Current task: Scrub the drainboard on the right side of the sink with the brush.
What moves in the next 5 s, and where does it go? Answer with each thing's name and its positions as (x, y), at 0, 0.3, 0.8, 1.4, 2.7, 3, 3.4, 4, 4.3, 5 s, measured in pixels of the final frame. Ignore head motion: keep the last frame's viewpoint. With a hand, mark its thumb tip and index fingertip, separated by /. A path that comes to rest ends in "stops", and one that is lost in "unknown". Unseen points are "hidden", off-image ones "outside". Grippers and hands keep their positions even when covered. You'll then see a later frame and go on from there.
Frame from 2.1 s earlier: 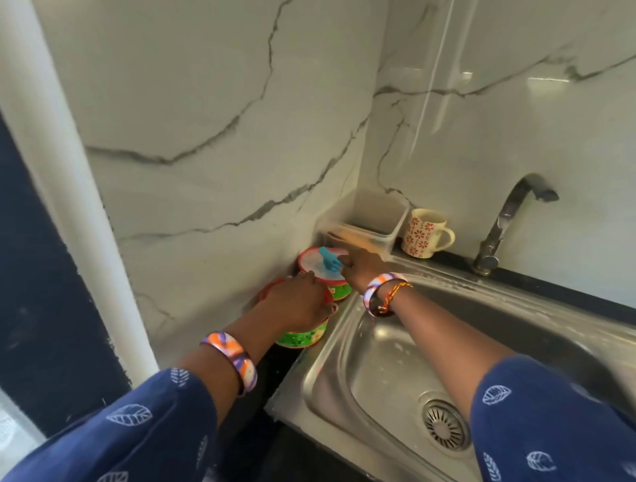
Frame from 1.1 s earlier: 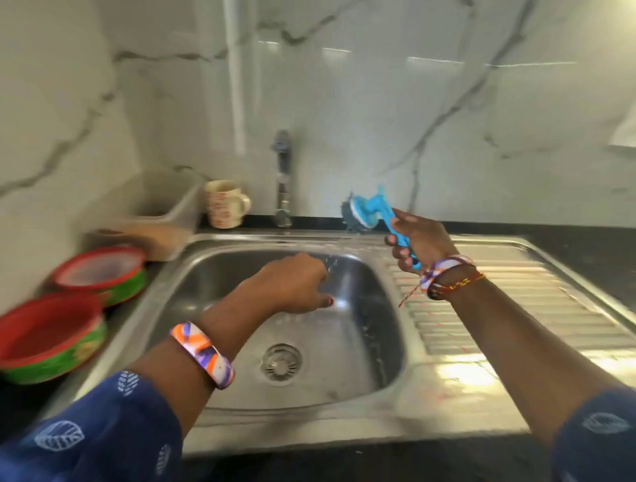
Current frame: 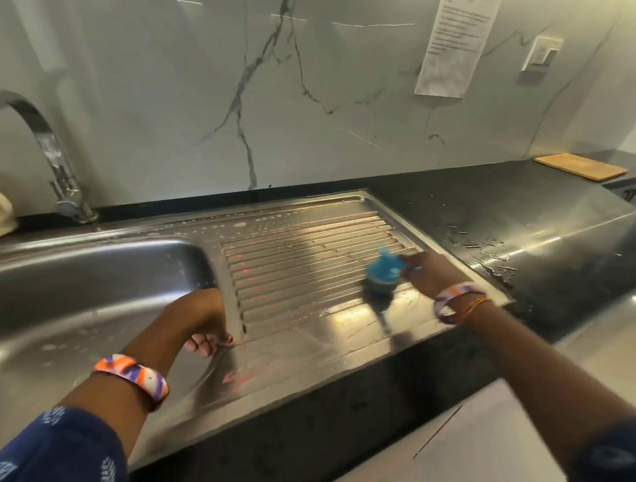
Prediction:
blue scrub brush: (386, 270) (385, 268) (373, 271) (295, 291) (445, 255) (440, 256) (432, 249) (341, 270) (305, 277) (237, 293)
right hand: (415, 266)/(409, 256) (399, 264)/(398, 256) (404, 268)/(398, 253) (328, 287)/(318, 268) (452, 249)/(451, 241) (446, 246)/(449, 245) (436, 239)/(441, 244) (338, 264)/(339, 263) (320, 271)/(317, 265) (265, 285)/(255, 273)

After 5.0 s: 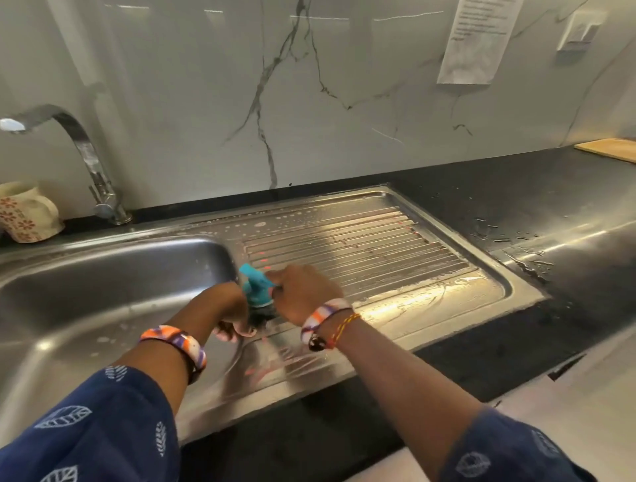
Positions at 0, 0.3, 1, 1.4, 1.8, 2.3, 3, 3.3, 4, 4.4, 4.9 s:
blue scrub brush: (257, 288) (433, 240) (307, 268) (398, 246) (249, 310) (256, 312) (441, 237) (310, 265) (396, 235) (315, 253) (349, 243)
left hand: (247, 328)/(242, 332) (250, 329)/(244, 335) (246, 335)/(239, 335) (250, 331)/(241, 334) (246, 343)/(240, 348) (241, 358)/(228, 362) (266, 317)/(254, 300) (269, 318)/(252, 302) (264, 316)/(252, 295) (262, 310)/(246, 289) (262, 306)/(248, 284)
right hand: (285, 280)/(275, 269) (447, 233)/(452, 236) (330, 255)/(328, 252) (397, 239)/(403, 243) (265, 293)/(263, 290) (267, 292)/(259, 289) (441, 237)/(449, 233) (326, 259)/(321, 252) (401, 234)/(403, 235) (342, 243)/(337, 235) (356, 237)/(363, 237)

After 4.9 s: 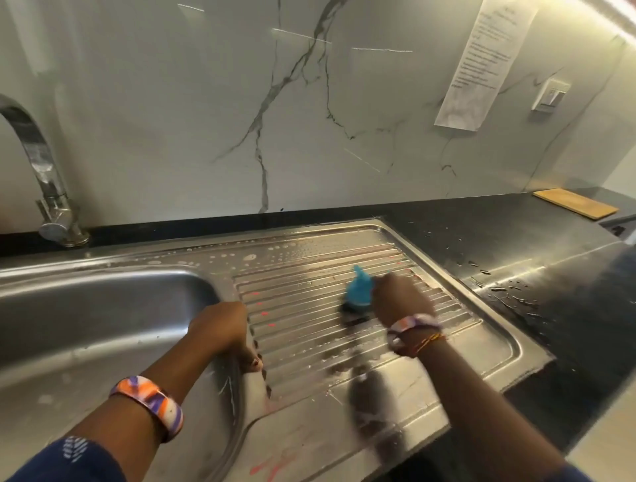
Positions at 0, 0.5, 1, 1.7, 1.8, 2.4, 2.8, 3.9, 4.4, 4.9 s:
blue scrub brush: (361, 291) (419, 278) (275, 311) (387, 281) (309, 303) (439, 274) (256, 312) (305, 288) (392, 265) (326, 280)
left hand: (260, 363)/(240, 333) (258, 363)/(239, 349) (254, 354)/(241, 348) (259, 349)/(243, 356) (255, 347)/(241, 359) (252, 348)/(240, 360) (250, 351)/(239, 357) (251, 351)/(238, 357) (253, 349)/(237, 359) (253, 346)/(238, 356)
right hand: (371, 286)/(374, 284) (436, 277)/(440, 273) (290, 307)/(286, 298) (385, 280)/(391, 281) (324, 299)/(323, 295) (454, 272)/(458, 272) (275, 306)/(267, 292) (336, 278)/(330, 273) (403, 259)/(407, 261) (355, 267)/(351, 266)

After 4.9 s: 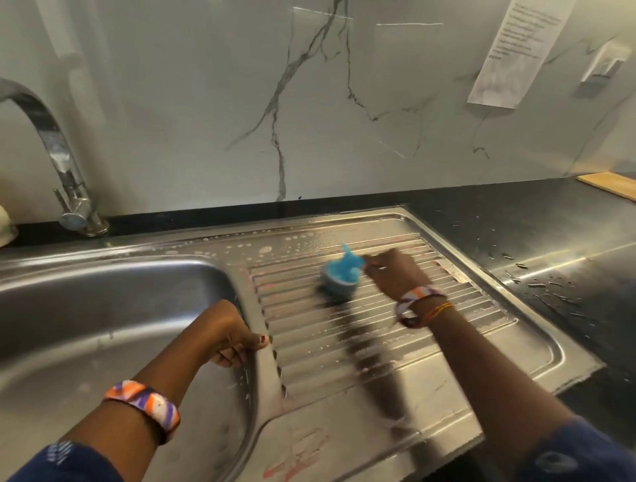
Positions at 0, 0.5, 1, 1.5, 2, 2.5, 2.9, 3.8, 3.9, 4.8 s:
blue scrub brush: (345, 272) (448, 251) (451, 247) (440, 256) (262, 294) (414, 269) (296, 290) (352, 260) (406, 253) (405, 254)
right hand: (376, 260)/(372, 258) (458, 245)/(463, 247) (458, 240)/(467, 244) (456, 249)/(463, 258) (285, 284)/(279, 272) (427, 261)/(434, 264) (315, 279)/(306, 271) (374, 253)/(378, 250) (418, 247)/(427, 249) (409, 247)/(419, 249)

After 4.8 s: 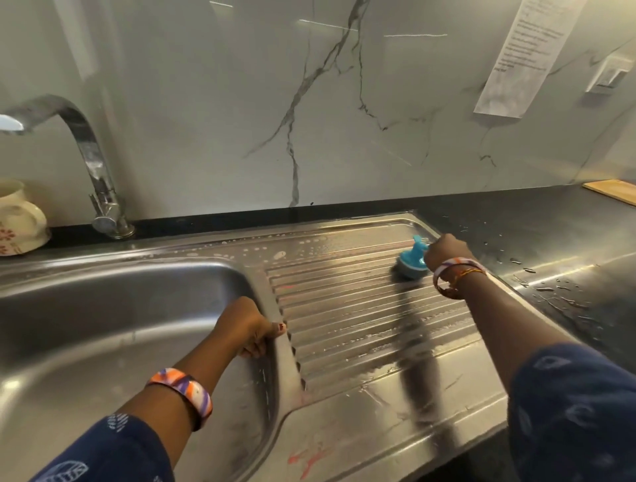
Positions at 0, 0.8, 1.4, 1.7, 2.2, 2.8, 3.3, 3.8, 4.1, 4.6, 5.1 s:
blue scrub brush: (415, 257) (401, 257) (358, 260) (370, 257) (334, 241) (318, 245) (255, 264) (461, 251) (451, 248) (448, 245) (418, 246)
left hand: (285, 328)/(268, 342) (285, 324)/(266, 339) (283, 323)/(264, 338) (283, 321)/(265, 335) (286, 323)/(264, 334) (283, 319)/(265, 332) (283, 318)/(266, 333) (337, 314)/(328, 283) (354, 310)/(336, 287) (360, 306)/(342, 287) (361, 304)/(344, 285)
right hand: (419, 251)/(429, 253) (403, 252)/(412, 253) (383, 252)/(383, 251) (383, 251)/(385, 253) (347, 234)/(356, 231) (335, 235)/(343, 233) (271, 259)/(267, 245) (466, 253)/(464, 251) (465, 244)/(461, 242) (451, 240)/(453, 239) (431, 237)/(434, 239)

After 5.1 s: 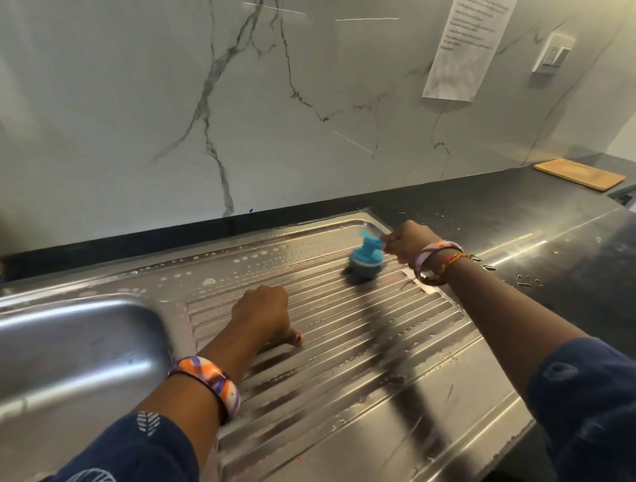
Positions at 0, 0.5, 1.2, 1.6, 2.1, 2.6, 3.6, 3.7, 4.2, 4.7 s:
blue scrub brush: (370, 254) (384, 240) (315, 258) (284, 259) (353, 235) (252, 271) (213, 343) (229, 345) (187, 283) (376, 259)
left hand: (306, 334)/(286, 311) (307, 332)/(287, 309) (295, 330)/(275, 310) (215, 324)/(190, 320) (214, 324)/(186, 323) (174, 337)/(160, 305) (188, 373)/(172, 376) (190, 372)/(173, 373) (191, 371)/(173, 347) (190, 365)/(178, 327)
right hand: (382, 244)/(387, 244) (387, 237)/(397, 233) (337, 246)/(340, 251) (289, 250)/(296, 246) (350, 236)/(358, 234) (264, 258)/(264, 255) (225, 322)/(217, 314) (234, 320)/(224, 309) (196, 269)/(199, 258) (378, 255)/(383, 257)

